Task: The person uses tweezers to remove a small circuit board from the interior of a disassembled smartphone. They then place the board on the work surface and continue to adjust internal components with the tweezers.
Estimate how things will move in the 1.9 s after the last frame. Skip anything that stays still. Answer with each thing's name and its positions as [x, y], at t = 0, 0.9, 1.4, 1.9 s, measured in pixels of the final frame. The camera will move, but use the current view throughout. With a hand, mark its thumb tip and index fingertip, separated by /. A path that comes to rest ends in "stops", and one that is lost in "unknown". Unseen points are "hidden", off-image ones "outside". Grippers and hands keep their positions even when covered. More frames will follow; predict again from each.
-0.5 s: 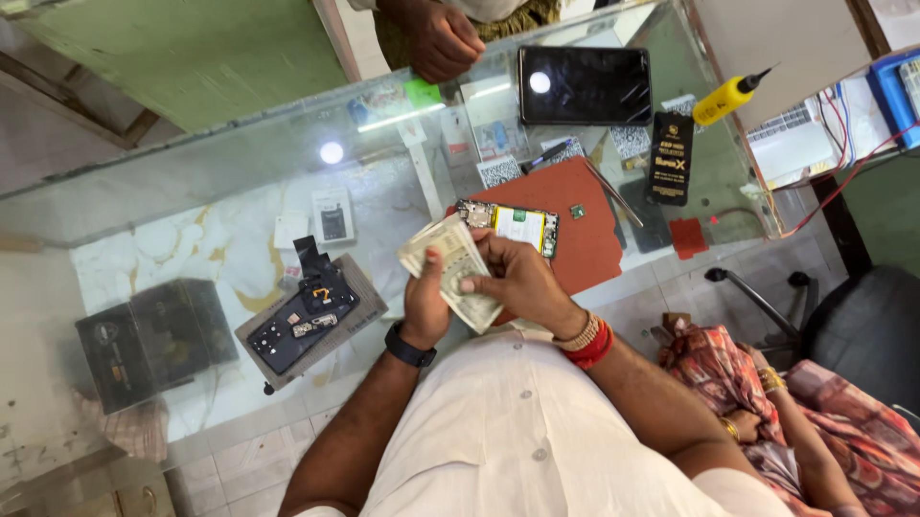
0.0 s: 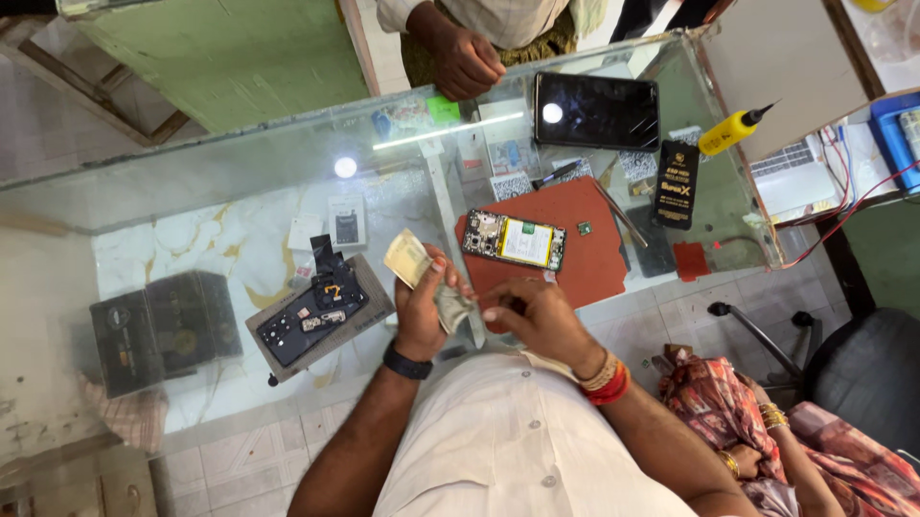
bundle of banknotes: [428, 280] [420, 294] [440, 315] [431, 292]
left hand: [438, 264]/[442, 260] [447, 280]/[438, 289] [473, 301]/[460, 311] [457, 287]/[452, 288]
right hand: [489, 314]/[494, 302] [561, 516]/[496, 465] [551, 476]/[548, 468] [601, 288]/[633, 278]

